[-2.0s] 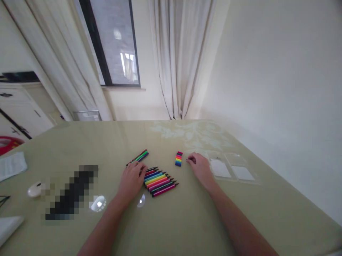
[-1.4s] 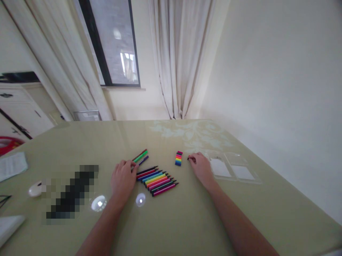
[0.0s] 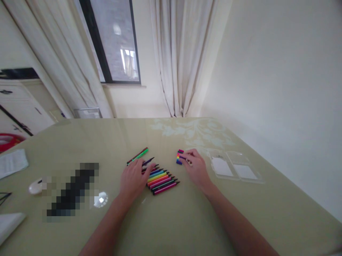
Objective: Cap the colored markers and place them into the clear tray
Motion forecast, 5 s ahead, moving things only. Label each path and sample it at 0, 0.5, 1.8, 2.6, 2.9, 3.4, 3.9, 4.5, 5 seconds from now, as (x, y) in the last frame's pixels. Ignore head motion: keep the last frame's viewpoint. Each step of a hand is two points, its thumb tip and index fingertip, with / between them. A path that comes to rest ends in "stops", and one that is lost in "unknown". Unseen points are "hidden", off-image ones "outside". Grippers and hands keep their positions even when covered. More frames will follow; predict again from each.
bright green marker: (138, 157) (138, 157) (141, 158) (163, 173) (146, 160) (149, 164) stops
brown marker: (137, 155) (137, 155) (137, 155) (137, 155) (137, 155) (137, 155) (138, 155) (162, 164) (151, 169)
dark purple cap: (183, 157) (191, 157) hidden (192, 159) stops
bright green cap: (146, 151) (146, 151) (148, 153) (170, 156) (180, 158) (191, 158) stops
brown cap: (145, 149) (145, 149) (145, 149) (145, 149) (145, 149) (145, 149) (146, 150) (171, 163) (172, 165)
left hand: (152, 164)/(146, 166) (147, 164)/(147, 166) (135, 161)/(136, 160) (167, 175)/(158, 179) (149, 162)/(149, 159) (149, 162)/(149, 164) (132, 161)/(133, 158) (156, 165)/(159, 163) (158, 167)/(150, 173)
right hand: (181, 158)/(178, 156) (189, 159)/(188, 159) (190, 157)/(187, 155) (168, 172)/(161, 170) (179, 158)/(176, 157) (190, 160)/(191, 160) (192, 161)/(192, 161) (174, 163)/(170, 162) (173, 165)/(168, 164)

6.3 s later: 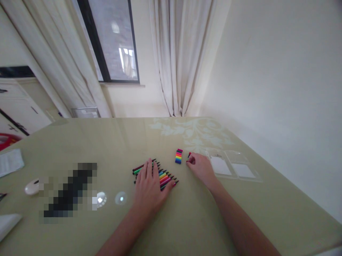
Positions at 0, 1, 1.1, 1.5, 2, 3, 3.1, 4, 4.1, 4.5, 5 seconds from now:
dark blue marker: (153, 173) (153, 173) (153, 173) (153, 173) (153, 173) (152, 169) (152, 168) (159, 167) (160, 167) (162, 170) (177, 191)
yellow marker: (162, 176) (158, 172) (157, 171) (156, 171) (154, 175) stops
orange marker: (164, 178) (159, 174) (159, 174) (158, 173) (156, 177) stops
pink marker: (165, 181) (162, 176) (161, 176) (160, 175) (157, 179) stops
bright green marker: (139, 171) (136, 168) (136, 168) (135, 168) (144, 162) stops
brown marker: (140, 167) (138, 163) (138, 163) (138, 163) (143, 159) stops
dark blue cap: (178, 162) (178, 162) (178, 162) (178, 162) (178, 162) (181, 164) (181, 164) (177, 159) (176, 159) (172, 166) (188, 187)
left hand: (171, 179)/(156, 163) (168, 179)/(151, 162) (167, 178)/(151, 161) (166, 177)/(150, 161) (142, 165)/(143, 167) (146, 170)/(147, 171) (147, 170)/(147, 172) (159, 167)/(161, 165) (159, 167)/(161, 165) (162, 169)/(165, 167) (178, 193)/(178, 192)
right hand: (190, 163)/(189, 163) (190, 162)/(190, 163) (191, 161)/(190, 163) (191, 161)/(190, 162) (180, 163)/(178, 162) (181, 164)/(182, 165) (181, 164)/(182, 165) (176, 161)/(176, 159) (175, 162)/(175, 160) (173, 166)/(173, 165) (182, 156)/(181, 156)

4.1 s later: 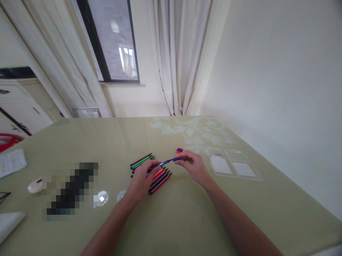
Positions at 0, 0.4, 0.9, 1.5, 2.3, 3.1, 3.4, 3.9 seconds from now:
dark blue marker: (160, 166) (162, 169) (177, 190) stops
light blue marker: (151, 172) (151, 172) (151, 172) (152, 169) (161, 166) (175, 183) (177, 193) (175, 198)
dark blue cap: (176, 159) (172, 165) (188, 186) stops
light blue cap: (179, 159) (179, 159) (179, 159) (180, 160) (175, 161) (186, 177) (188, 189) (188, 191)
left hand: (159, 166)/(162, 164) (162, 168)/(165, 166) (178, 192)/(178, 191) (149, 170)/(150, 171) (159, 167)/(161, 166) (175, 184)/(174, 183) (176, 197)/(176, 196) (151, 169)/(151, 172)
right hand: (175, 161)/(176, 159) (173, 165)/(173, 164) (183, 155)/(181, 155) (179, 162)/(178, 160) (172, 163)/(173, 161) (184, 152)/(181, 154) (181, 159)/(179, 156) (180, 159)/(178, 158)

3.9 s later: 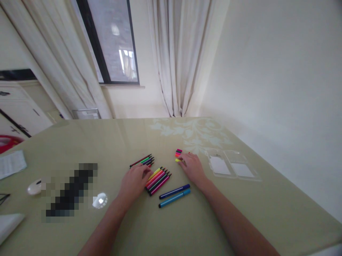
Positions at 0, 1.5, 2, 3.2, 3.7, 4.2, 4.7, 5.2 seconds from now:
yellow marker: (154, 173) (157, 168) (160, 169) (168, 186) stops
orange marker: (155, 178) (155, 178) hidden (152, 168) (152, 168) (159, 166) (163, 169) (169, 175)
yellow cap: (178, 160) (172, 163) (170, 166) (180, 181) stops
orange cap: (177, 156) (177, 156) (177, 156) (178, 156) (177, 159) (172, 162) (172, 166) (179, 168)
left hand: (150, 170)/(150, 174) (156, 169)/(157, 168) (159, 169)/(161, 169) (148, 168)/(147, 169) (148, 168)/(148, 169) (156, 166)/(159, 166) (159, 169)/(162, 168) (153, 169)/(151, 171)
right hand: (179, 160)/(177, 159) (171, 164)/(169, 162) (169, 167)/(167, 166) (178, 160)/(177, 155) (176, 159)/(176, 160) (171, 162)/(171, 161) (170, 167)/(171, 167) (178, 169)/(177, 170)

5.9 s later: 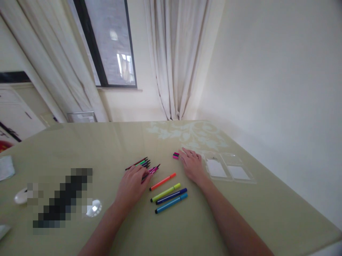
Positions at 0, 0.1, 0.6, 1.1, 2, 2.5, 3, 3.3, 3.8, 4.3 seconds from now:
pink marker: (148, 179) (148, 179) (148, 179) (148, 179) (148, 179) (147, 172) (151, 166) (155, 169) (159, 170) (158, 178)
magenta marker: (151, 172) (152, 171) (154, 170) (154, 170) (165, 188) stops
pink cap: (175, 157) (175, 157) (175, 157) (175, 157) (175, 157) (174, 162) (170, 163) (170, 164) (169, 167) (170, 172)
magenta cap: (176, 154) (176, 154) (178, 154) (169, 164) (176, 181) stops
left hand: (152, 174)/(149, 177) (152, 173)/(150, 175) (154, 171)/(153, 170) (153, 170)/(153, 170) (146, 174)/(145, 177) (142, 171)/(143, 174) (147, 168)/(148, 169) (150, 170)/(152, 170) (153, 170)/(156, 171) (150, 167)/(153, 170)
right hand: (183, 157)/(178, 152) (180, 158)/(176, 154) (178, 157)/(175, 155) (169, 165)/(167, 164) (174, 173)/(174, 173) (174, 162)/(176, 163) (170, 164)/(171, 163) (170, 164)/(172, 164) (170, 167)/(170, 168) (172, 172)/(173, 172)

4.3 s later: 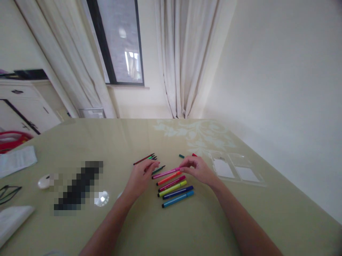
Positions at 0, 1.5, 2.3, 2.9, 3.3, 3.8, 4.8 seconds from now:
pink marker: (166, 174) (169, 183) stops
dark green marker: (158, 169) (163, 167) (164, 168) (165, 169) (168, 177) stops
red marker: hidden hidden hidden hidden (149, 166) (152, 166) (161, 167)
pink cap: (178, 169) hidden (180, 177) stops
dark green cap: (182, 156) (175, 163) (174, 164) (175, 165) (178, 171) (179, 174) (179, 174)
red cap: (194, 155) (194, 155) (194, 155) (194, 155) (194, 155) (194, 156) (174, 163)
left hand: (157, 163)/(160, 166) (160, 169)/(162, 168) (163, 170)/(164, 168) (164, 170)/(165, 170) (144, 161)/(144, 162) (148, 167)/(148, 169) (159, 168)/(160, 168)
right hand: (178, 169)/(180, 169) (177, 163)/(173, 163) (177, 163)/(176, 162) (177, 166)/(176, 165) (179, 171)/(178, 170) (198, 154)/(194, 154) (176, 165)/(173, 164)

